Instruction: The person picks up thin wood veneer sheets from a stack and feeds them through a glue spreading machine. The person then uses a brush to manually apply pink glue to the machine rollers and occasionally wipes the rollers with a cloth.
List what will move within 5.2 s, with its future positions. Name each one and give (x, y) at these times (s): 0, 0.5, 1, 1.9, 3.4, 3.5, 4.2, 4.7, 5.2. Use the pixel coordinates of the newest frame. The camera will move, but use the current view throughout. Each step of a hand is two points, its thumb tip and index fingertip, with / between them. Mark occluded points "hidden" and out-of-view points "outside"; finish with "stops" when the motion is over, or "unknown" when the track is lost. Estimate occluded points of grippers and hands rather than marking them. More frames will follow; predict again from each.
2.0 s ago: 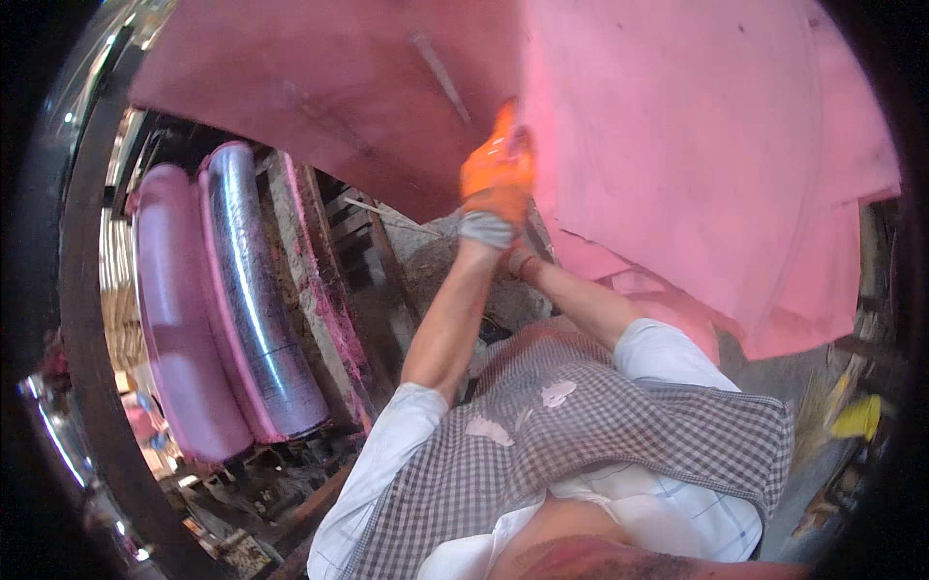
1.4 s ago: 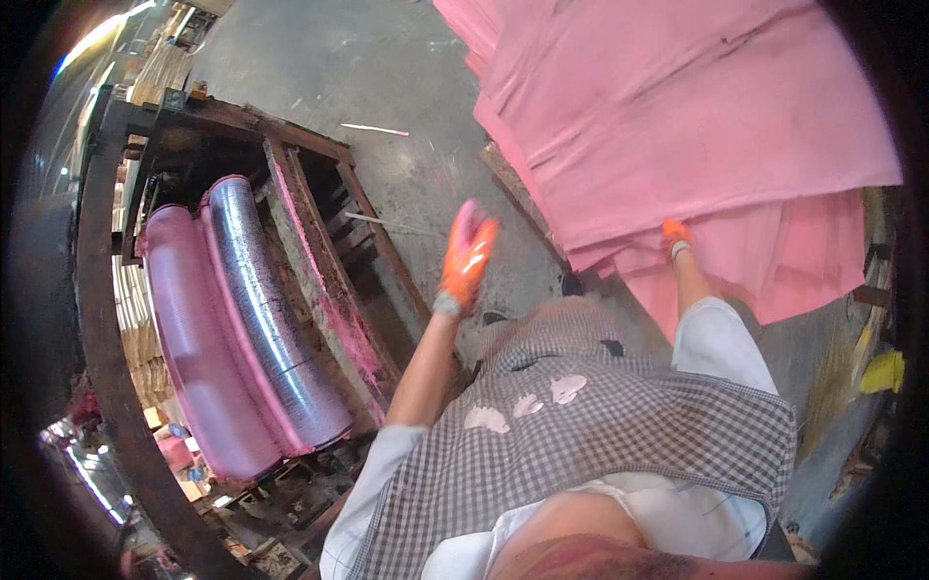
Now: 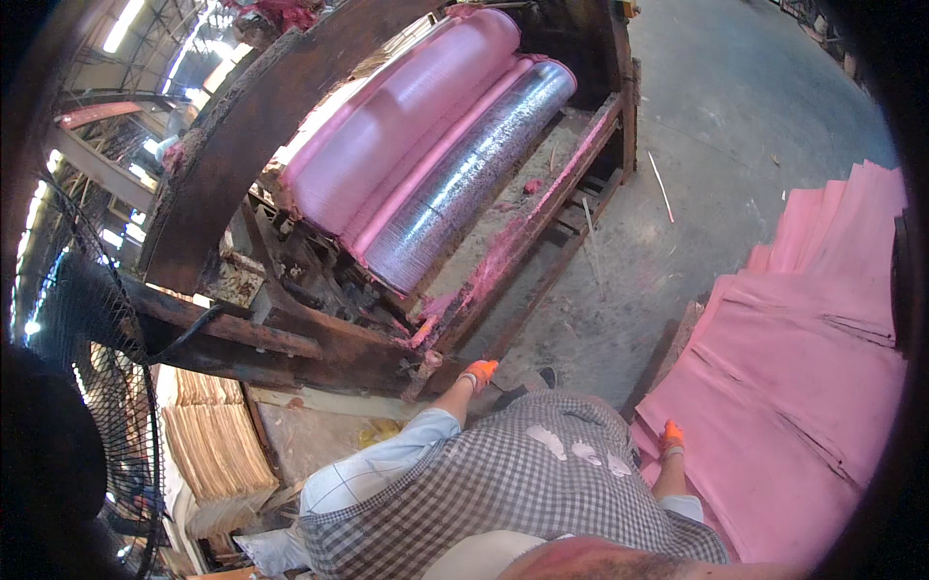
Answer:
pink streaked veneer sheet: hidden hidden (445, 156) (500, 217) (617, 164) (630, 167) hidden hidden hidden
pink split veneer sheet: hidden hidden hidden hidden (519, 179) (516, 185) (811, 420) (807, 388) (807, 388)
pink smooth veneer sheet: hidden hidden hidden hidden (411, 201) (411, 201) (411, 201) (547, 221) (520, 179)
left hand: (496, 363)/(496, 369) (510, 355)/(510, 361) (493, 368)/(493, 378) (440, 286)/(442, 293) (522, 265)/(530, 266) (549, 243)/(555, 244) (838, 373)/(844, 351) (430, 270)/(425, 284) (540, 278)/(542, 279)
right hand: (668, 417)/(666, 421) (663, 428)/(660, 432) (664, 417)/(661, 423) (641, 365)/(652, 361) (607, 294)/(612, 292) (621, 297)/(624, 297) unknown

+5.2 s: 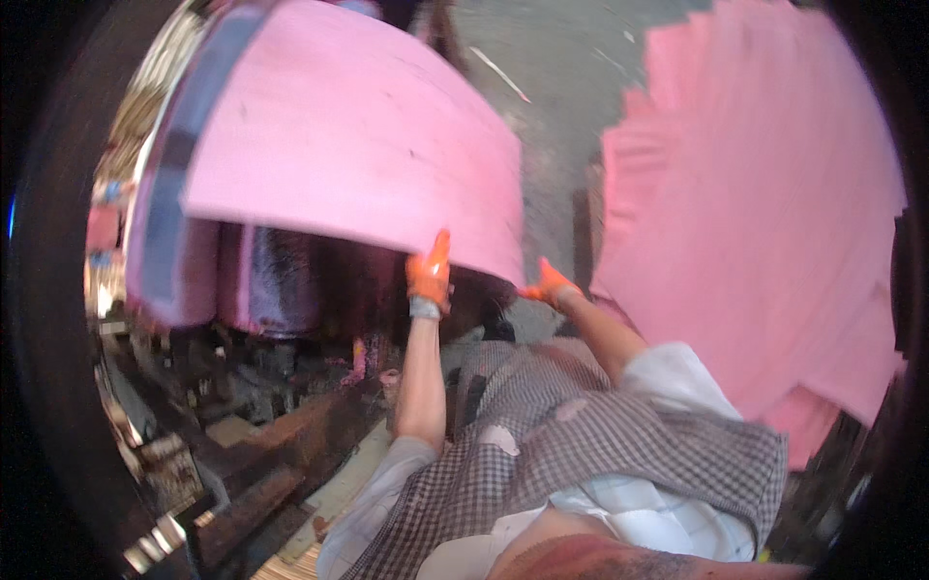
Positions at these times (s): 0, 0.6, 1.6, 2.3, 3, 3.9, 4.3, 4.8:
pink smooth veneer sheet: (363, 145) (801, 238) (731, 211) (731, 211) hidden hidden hidden hidden
pink veneer sheet with dark streaks: hidden (421, 149) (350, 197) (339, 161) (835, 240) (817, 234) stops
left hand: (440, 236)/(440, 234) (802, 324)/(802, 268) (340, 306)/(339, 313) (425, 261)/(424, 243) (753, 279)/(751, 234) (531, 223)/(502, 201) (519, 240)/(490, 224) (500, 260)/(475, 246)
right hand: (521, 294)/(543, 257) (677, 286)/(670, 284) (564, 231)/(571, 234) (512, 286)/(525, 249) (830, 250)/(846, 241) (772, 250)/(784, 239) (779, 247)/(791, 238) (778, 245)/(787, 240)

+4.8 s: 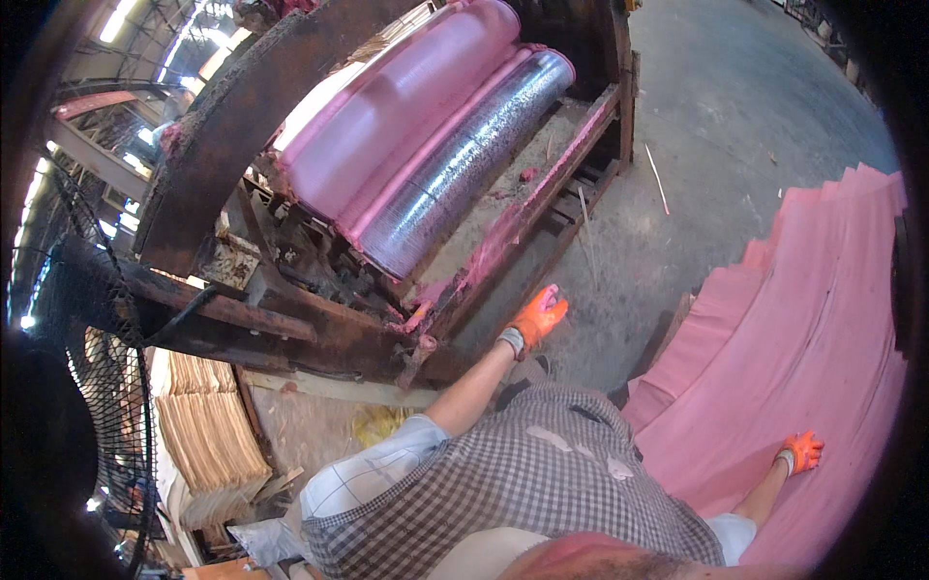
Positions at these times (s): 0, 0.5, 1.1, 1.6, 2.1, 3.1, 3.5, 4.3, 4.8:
pink speckled veneer sheet: hidden hidden hidden hidden hidden (525, 163) (525, 163) (490, 178) (487, 182)
left hand: (565, 305)/(555, 287) (489, 366)/(485, 375) (507, 334)/(505, 339) (494, 346)/(496, 348) (494, 354)/(491, 359) (497, 355)/(494, 362) (495, 352)/(492, 357) (445, 290)/(448, 296) (428, 248)/(437, 250)
right hand: (800, 440)/(811, 439) (799, 439)/(810, 441) (793, 428)/(810, 428) (799, 427)/(803, 429) (799, 434)/(811, 430) (798, 432)/(812, 428) (798, 431)/(811, 428) (685, 403)/(692, 403) (594, 346)/(610, 339)

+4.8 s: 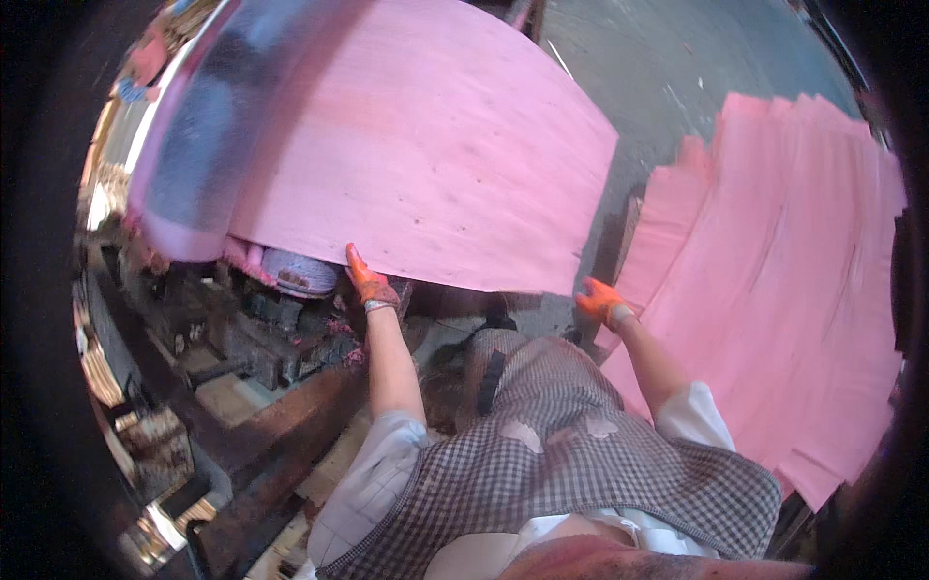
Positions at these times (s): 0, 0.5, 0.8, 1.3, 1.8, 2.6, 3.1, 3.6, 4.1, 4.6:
pink speckled veneer sheet: (421, 152) (620, 141) (835, 318) (797, 317) (781, 354) stops
left hand: (352, 249)/(360, 241) (563, 249)/(568, 227) (768, 335)/(788, 309) (640, 234)/(637, 189) unknown
right hand: (578, 298)/(586, 282) (548, 281)/(572, 262) (631, 306)/(638, 302) (697, 357)/(686, 360) (662, 324)/(659, 333) (642, 395)/(640, 397) (652, 414)/(654, 410) (551, 505)/(564, 503) (470, 511)/(486, 510) (565, 558)/(565, 554)

